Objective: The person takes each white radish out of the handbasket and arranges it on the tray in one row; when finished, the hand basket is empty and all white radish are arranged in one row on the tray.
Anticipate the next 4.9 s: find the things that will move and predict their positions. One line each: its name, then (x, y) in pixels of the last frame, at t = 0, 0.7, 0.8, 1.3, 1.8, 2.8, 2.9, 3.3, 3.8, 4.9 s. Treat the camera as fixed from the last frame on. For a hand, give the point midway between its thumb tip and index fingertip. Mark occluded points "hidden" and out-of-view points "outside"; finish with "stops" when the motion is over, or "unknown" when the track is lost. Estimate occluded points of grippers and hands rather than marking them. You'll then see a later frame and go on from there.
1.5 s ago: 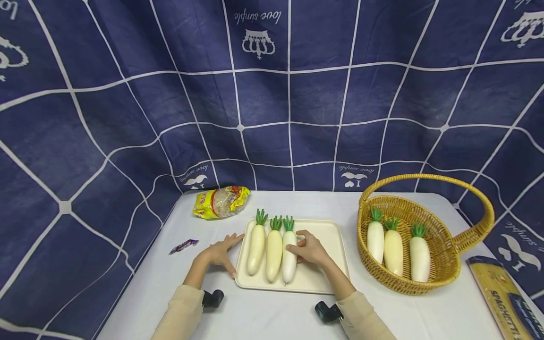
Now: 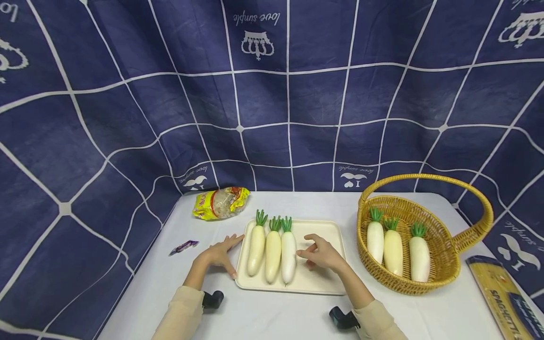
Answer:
white radish with green top: (375, 242) (375, 242) (375, 242) (375, 242) (375, 242) (376, 244) (376, 243) (376, 244) (379, 237) (390, 233)
right hand: (299, 248) (341, 233) (348, 232) (376, 225) (378, 219) (375, 227) (376, 228) (376, 228) (379, 224) (394, 216)

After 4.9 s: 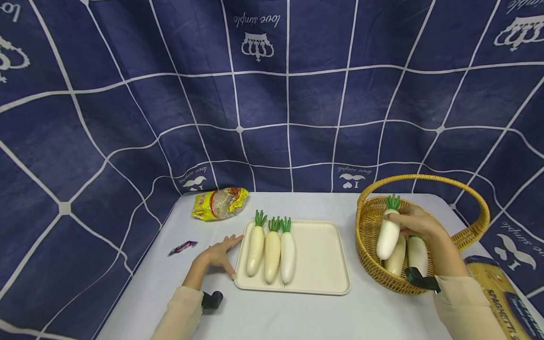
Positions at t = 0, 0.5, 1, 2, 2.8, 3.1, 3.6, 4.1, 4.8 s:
white radish with green top: (388, 233) (384, 242) (377, 253) (355, 270) (326, 259) (322, 255) (318, 254) (314, 255) (304, 257)
right hand: (392, 217) (388, 224) (382, 232) (352, 246) (323, 239) (319, 236) (312, 236) (310, 238) (304, 242)

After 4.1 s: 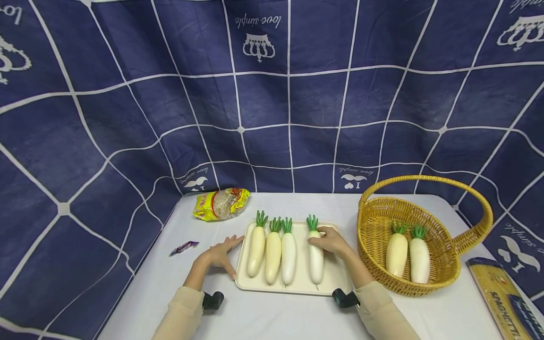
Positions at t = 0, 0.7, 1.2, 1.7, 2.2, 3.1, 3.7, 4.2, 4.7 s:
white radish with green top: (315, 256) (305, 258) stops
right hand: (311, 239) (305, 243) (307, 244) (323, 234) (351, 224) (384, 215) (393, 222) (391, 232) (386, 237)

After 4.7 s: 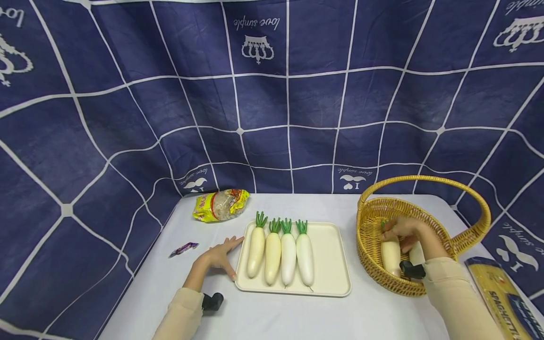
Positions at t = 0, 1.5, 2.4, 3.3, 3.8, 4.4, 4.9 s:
cream-colored radish with green top: (390, 253) (388, 244) (390, 242) (386, 261) (378, 274) (356, 278) (340, 269)
right hand: (385, 237) (383, 225) (387, 217) (380, 235) (370, 248) (345, 253) (329, 247)

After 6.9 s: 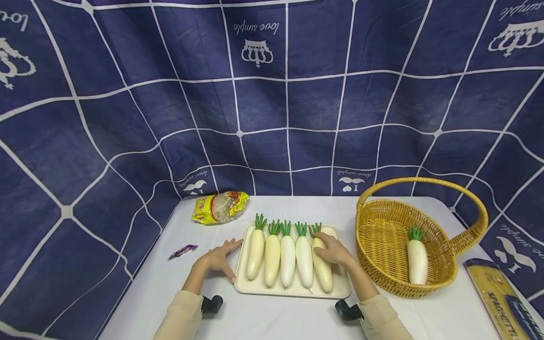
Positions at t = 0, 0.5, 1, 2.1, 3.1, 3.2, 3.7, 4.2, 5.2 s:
right hand: (313, 244) (315, 247) (319, 250) (342, 239) (421, 235) (424, 237) (420, 244) stops

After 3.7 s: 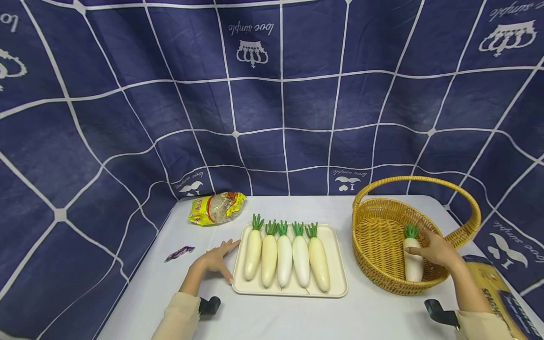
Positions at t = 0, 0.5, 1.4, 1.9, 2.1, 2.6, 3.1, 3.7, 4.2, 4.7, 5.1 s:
white radish with green top: (413, 260) (413, 260) (413, 260) (411, 260) (410, 259) (408, 247) (404, 240) (395, 244) (383, 255) (366, 270) (343, 269)
right hand: (415, 242) (411, 239) (413, 242) (411, 249) (410, 251) (406, 233) (402, 224) (395, 225) (382, 236) (361, 248) (336, 248)

